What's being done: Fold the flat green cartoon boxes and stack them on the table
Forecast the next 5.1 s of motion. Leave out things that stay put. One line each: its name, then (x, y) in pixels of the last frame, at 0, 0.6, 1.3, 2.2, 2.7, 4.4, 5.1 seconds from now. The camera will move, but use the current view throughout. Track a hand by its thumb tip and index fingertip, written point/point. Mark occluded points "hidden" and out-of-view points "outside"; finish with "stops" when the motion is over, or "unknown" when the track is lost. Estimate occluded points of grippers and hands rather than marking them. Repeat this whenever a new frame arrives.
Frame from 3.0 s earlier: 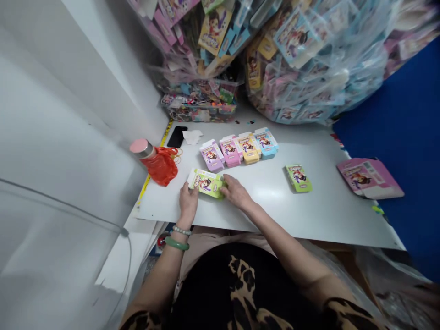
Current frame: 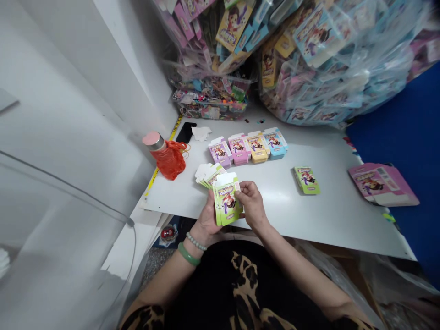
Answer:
green cartoon box: (228, 201) (241, 189) (223, 221) (236, 221) (239, 231) hidden (323, 196)
green cartoon box: hidden (201, 178) (186, 183) (186, 183) (186, 183) (188, 182) (207, 197)
left hand: (212, 185)/(232, 187) (212, 176)/(202, 170) unknown
right hand: (237, 192)/(240, 187) (252, 184)/(258, 178) (229, 213)/(225, 211) (242, 212)/(240, 204) (245, 223)/(245, 212) unknown

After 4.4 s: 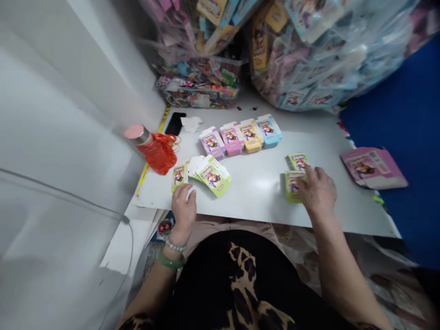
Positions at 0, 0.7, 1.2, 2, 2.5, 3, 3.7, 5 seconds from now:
green cartoon box: (180, 176) (199, 191) (226, 202) (223, 205) (231, 214) (234, 218) (232, 219) hidden
left hand: (195, 189)/(195, 183) (193, 206)/(192, 200) (222, 202)/(234, 199) (228, 198)/(223, 195) (229, 210)/(224, 195) (230, 207)/(227, 196) (235, 208)/(235, 200) (208, 190)/(204, 188)

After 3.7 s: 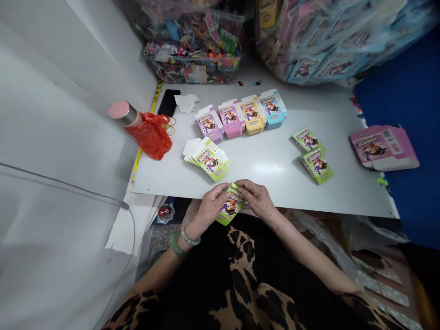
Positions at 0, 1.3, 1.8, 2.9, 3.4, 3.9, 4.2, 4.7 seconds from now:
green cartoon box: (230, 205) hidden (309, 180) stops
green cartoon box: (211, 160) (211, 160) (211, 170) (213, 207) (213, 217) (221, 199) (227, 194) (214, 212)
green cartoon box: hidden hidden hidden (212, 211) (212, 212) (211, 196) (203, 165) (199, 162)
left hand: (233, 194)/(233, 186) (205, 176)/(201, 173) (211, 182)/(209, 187) (213, 187)/(228, 186) (219, 198)/(226, 199) (218, 180)/(219, 174) (193, 154)/(184, 147) (223, 197)/(231, 191)
right hand: (236, 189)/(232, 188) (282, 165)/(282, 154) (224, 173)/(224, 167) (219, 202)/(211, 198) (218, 206)/(221, 206) (228, 193)/(238, 192) (237, 182)/(246, 184) (221, 204)/(227, 202)

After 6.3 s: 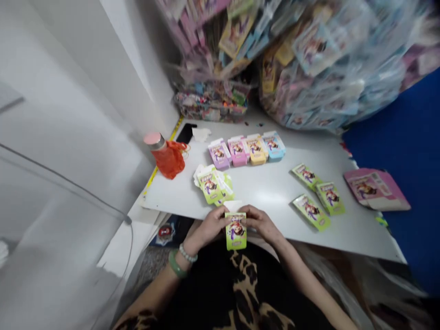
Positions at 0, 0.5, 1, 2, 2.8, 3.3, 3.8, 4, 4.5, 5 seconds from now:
green cartoon box: (236, 228) (240, 220) (242, 227) (257, 222) (297, 188) stops
green cartoon box: (210, 184) (210, 184) (210, 184) (210, 184) (216, 193) (224, 202) (226, 220) (229, 227) (239, 217) (238, 225)
left hand: (235, 220)/(231, 220) (241, 220)/(239, 214) (245, 221)/(242, 219) (242, 211)/(241, 208) (211, 204)/(208, 213) (215, 202)/(223, 202) (228, 210)/(234, 203) (234, 221)/(241, 211) (237, 212)/(238, 208) (238, 220)/(236, 214)
right hand: (240, 223)/(240, 218) (246, 215)/(246, 205) (244, 213)/(242, 213) (260, 210)/(253, 205) (237, 200)/(235, 198) (234, 206)/(236, 208) (237, 211)/(230, 201) (236, 219)/(241, 222) (243, 209)/(242, 200) (243, 218)/(244, 217)

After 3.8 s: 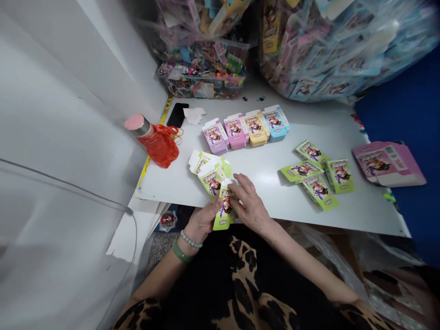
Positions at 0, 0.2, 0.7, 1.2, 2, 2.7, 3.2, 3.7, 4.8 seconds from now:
green cartoon box: (223, 207) (227, 214) (237, 203) (236, 211) (237, 213) (236, 213) (236, 207) (321, 162) (319, 144)
green cartoon box: (214, 180) (214, 180) (214, 180) (214, 180) (214, 180) (214, 180) (214, 180) (214, 180) (238, 177)
left hand: (224, 198)/(231, 189) (231, 210)/(239, 197) (235, 199)/(236, 194) (235, 207)/(233, 200) (240, 208)/(237, 205) (238, 204)/(236, 198) (233, 195)/(229, 183) (204, 188)/(201, 187) (206, 178)/(200, 173)
right hand: (235, 197)/(226, 188) (233, 207)/(239, 209) (241, 195)/(240, 185) (242, 205)/(243, 203) (245, 204)/(243, 203) (245, 200)/(238, 200) (243, 198)/(237, 192) (287, 174)/(285, 164) (247, 190)/(250, 193)

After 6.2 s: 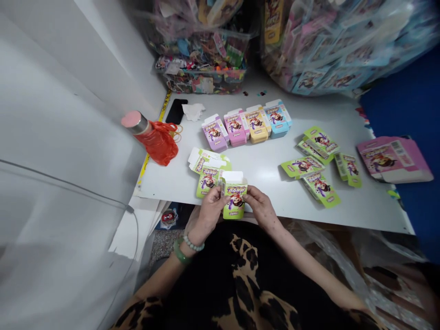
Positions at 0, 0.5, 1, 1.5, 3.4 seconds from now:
green cartoon box: (234, 197) (235, 203) (233, 206) (242, 210) (264, 209)
left hand: (231, 196)/(228, 187) (233, 202)/(229, 186) (234, 202)/(230, 184) (242, 205)/(241, 198) (244, 193)/(242, 186)
right hand: (241, 195)/(237, 190) (244, 201)/(241, 187) (242, 205)/(248, 205) (248, 199)/(245, 198) (264, 191)/(255, 191)

